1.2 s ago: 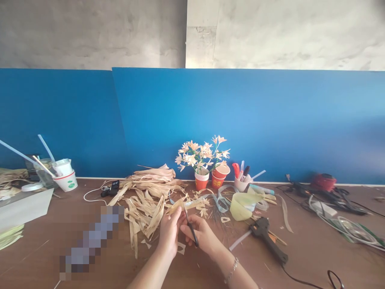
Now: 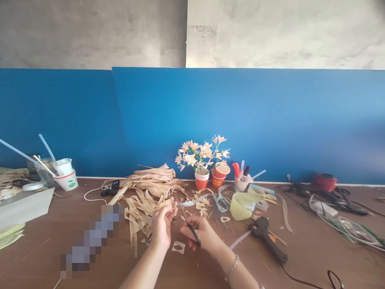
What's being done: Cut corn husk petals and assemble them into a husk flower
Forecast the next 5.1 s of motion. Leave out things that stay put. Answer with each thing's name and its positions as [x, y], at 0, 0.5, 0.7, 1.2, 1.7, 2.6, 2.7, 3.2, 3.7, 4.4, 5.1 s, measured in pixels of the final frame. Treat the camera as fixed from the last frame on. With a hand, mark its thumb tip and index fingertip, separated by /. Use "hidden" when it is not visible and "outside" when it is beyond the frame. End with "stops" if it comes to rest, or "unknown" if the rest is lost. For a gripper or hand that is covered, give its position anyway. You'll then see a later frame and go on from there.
small corn husk piece: [167, 205] [175, 200] [178, 203] [179, 202] [179, 202] [181, 203] stops
left hand: [171, 205]/[170, 201] [177, 202]/[175, 211] [182, 205]/[179, 216] [183, 206]/[181, 216] [181, 206]/[182, 213] [183, 207]/[181, 213] stops
right hand: [178, 227]/[184, 229] [181, 228]/[184, 228] [179, 227]/[181, 229] [179, 225]/[181, 227] [180, 224]/[184, 227] [184, 228]/[189, 230] [185, 228]/[189, 231] [186, 230]/[191, 233] stops

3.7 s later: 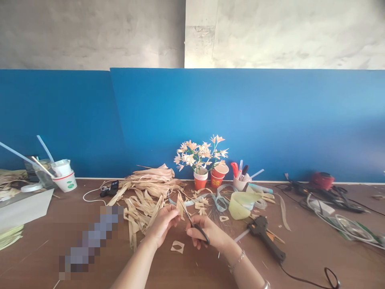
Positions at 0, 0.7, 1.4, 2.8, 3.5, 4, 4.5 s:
left hand: [181, 210]/[177, 214] [181, 211]/[178, 214] [181, 209]/[179, 212] [184, 212]/[184, 212] [186, 213]/[185, 214] [187, 214]/[186, 216] [181, 207]/[178, 208]

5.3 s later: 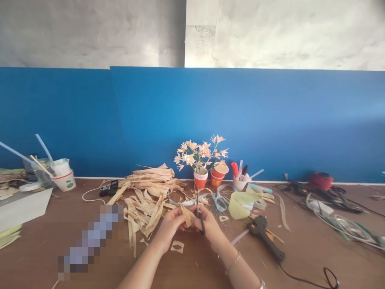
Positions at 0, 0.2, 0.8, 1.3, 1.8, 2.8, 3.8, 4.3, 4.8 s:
black-handled scissors: [199, 213] [199, 213] [199, 213] [198, 213] [198, 213] [196, 225] [194, 224] [195, 224] [204, 230]
small corn husk piece: [188, 215] [188, 215] [187, 215] [187, 216] [185, 213] [176, 202] [180, 210] [180, 210] [180, 215]
left hand: [189, 216]/[187, 219] [188, 215]/[186, 219] [188, 214]/[187, 218] [189, 215]/[189, 218] [189, 217]/[189, 215] [180, 205]/[177, 207] [186, 215]/[186, 215] [185, 215]/[185, 216] [179, 214]/[179, 217]
right hand: [191, 221]/[191, 212] [191, 220]/[192, 211] [189, 219]/[192, 212] [190, 221]/[191, 213] [187, 218]/[191, 213] [190, 232]/[189, 235] [186, 230]/[188, 234] [188, 230]/[189, 233] [201, 235]/[201, 243]

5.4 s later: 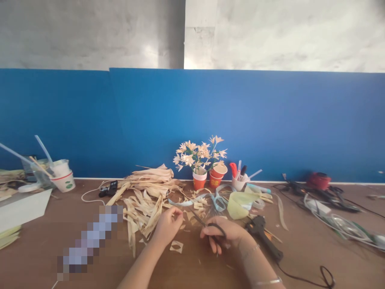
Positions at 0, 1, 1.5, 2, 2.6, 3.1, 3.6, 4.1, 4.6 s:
black-handled scissors: [206, 226] [200, 226] [190, 226] [192, 222] [199, 211] [201, 210] [190, 222] stops
small corn husk piece: [180, 214] [181, 206] [178, 204] [178, 203] [187, 210] [188, 210] [178, 203] stops
left hand: [183, 217]/[184, 219] [185, 211]/[181, 215] [183, 209]/[180, 213] [181, 207]/[179, 211] [191, 217]/[193, 215] [189, 213]/[184, 219] [181, 206]/[177, 212] stops
right hand: [202, 231]/[203, 240] [196, 234]/[195, 237] [181, 230]/[184, 231] [182, 226]/[186, 224] [189, 216]/[192, 211] [190, 214]/[193, 209] [183, 224]/[184, 228] stops

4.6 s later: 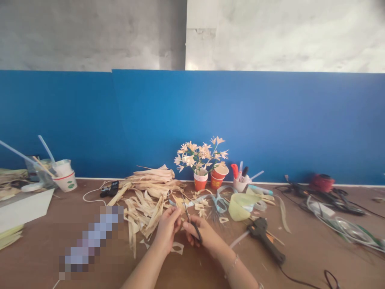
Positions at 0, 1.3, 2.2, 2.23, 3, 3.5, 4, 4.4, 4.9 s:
right hand: [182, 223]/[184, 228] [182, 226]/[184, 229] [183, 225]/[188, 230] [183, 226]/[188, 230] [184, 232]/[189, 234] [185, 236]/[190, 237] [186, 233]/[192, 235] [187, 231]/[190, 233] [184, 234]/[188, 234]

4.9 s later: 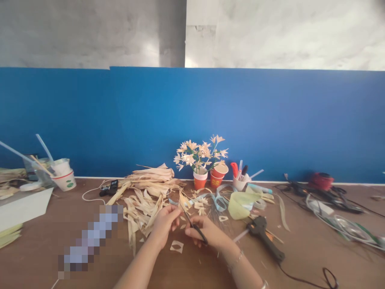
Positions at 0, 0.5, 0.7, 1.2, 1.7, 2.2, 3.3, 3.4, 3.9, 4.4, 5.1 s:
small corn husk piece: [183, 202] [184, 202] [184, 202] [182, 203] [182, 203] [181, 203] [181, 205] [181, 206] [180, 206] [180, 206] [175, 204]
left hand: [183, 208]/[180, 214] [184, 209]/[180, 214] [184, 209]/[180, 214] [182, 207]/[179, 212] [182, 209]/[179, 212] [182, 209]/[177, 212] [181, 206]/[178, 211] [180, 204]/[177, 209] [182, 207]/[178, 211] [182, 207]/[178, 211] [175, 204]/[171, 207]

